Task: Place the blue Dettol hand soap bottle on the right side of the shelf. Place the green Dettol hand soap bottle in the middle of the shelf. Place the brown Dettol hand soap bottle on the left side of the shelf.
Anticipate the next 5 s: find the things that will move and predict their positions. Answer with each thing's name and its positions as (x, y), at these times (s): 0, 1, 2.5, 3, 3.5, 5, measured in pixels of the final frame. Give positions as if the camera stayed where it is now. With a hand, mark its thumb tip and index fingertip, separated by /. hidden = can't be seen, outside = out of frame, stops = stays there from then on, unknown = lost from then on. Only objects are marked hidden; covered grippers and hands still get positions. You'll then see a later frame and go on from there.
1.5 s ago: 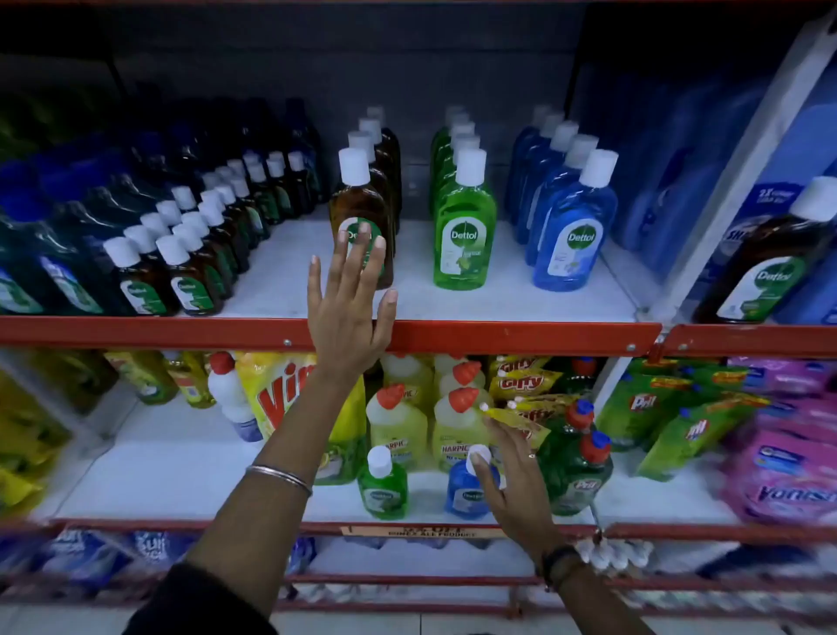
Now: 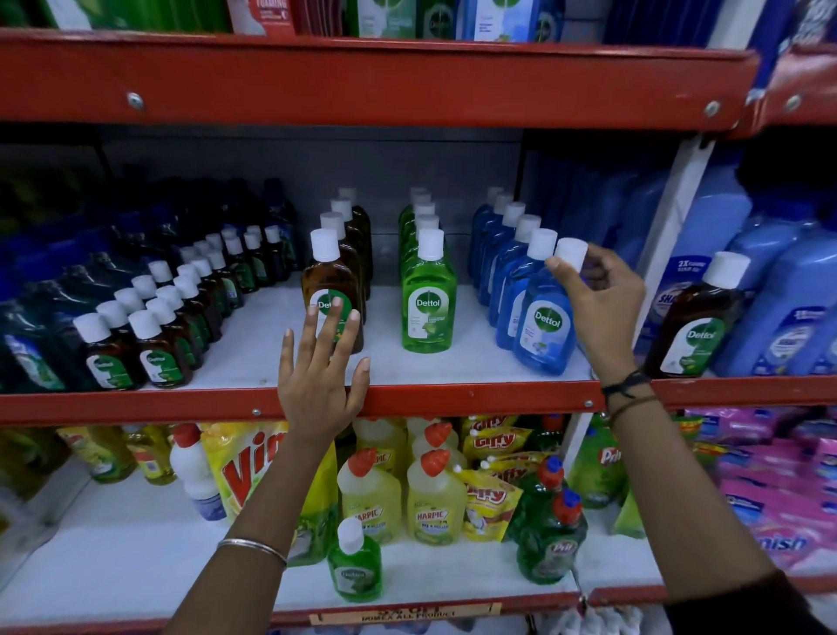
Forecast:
green Dettol bottle: (354, 564) (354, 564) (451, 305) (429, 323) stops
brown Dettol bottle: (697, 325) (697, 325) (697, 325) (697, 325) (697, 325) (460, 338)
left hand: (360, 350)/(347, 305) (339, 352)/(325, 308) (338, 354)/(327, 309) (337, 353)/(326, 308) (337, 357)/(326, 312) (285, 358)/(274, 313)
right hand: (553, 257)/(568, 251) (389, 490)/(394, 458) (468, 248)/(469, 239) (428, 276)/(439, 256) (621, 259)/(631, 246) (436, 257)/(470, 232)

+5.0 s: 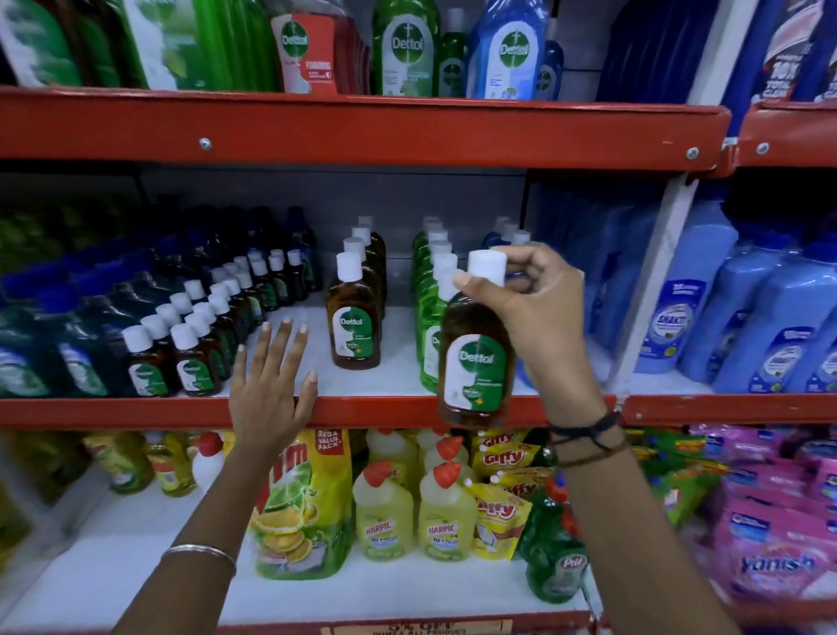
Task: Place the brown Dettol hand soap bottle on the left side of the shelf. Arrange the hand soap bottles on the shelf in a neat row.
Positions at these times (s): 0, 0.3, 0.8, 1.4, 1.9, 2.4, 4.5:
green Dettol bottle: (433, 334) (433, 334) (433, 334) (433, 334) (433, 334) (443, 338) (451, 335)
brown Dettol bottle: (476, 348) (356, 324) (347, 337) stops
left hand: (310, 370)/(301, 328) (294, 370)/(285, 330) (298, 367)/(291, 330) (294, 323)/(312, 303) (293, 326)/(315, 302) (407, 324)/(417, 299) (502, 327)/(525, 321)
right hand: (456, 276)/(486, 256) (332, 265)/(361, 249) (323, 285)/(348, 269) (398, 323)/(372, 321) (395, 316)/(373, 318) (486, 347)/(484, 319) (616, 329)/(571, 319)

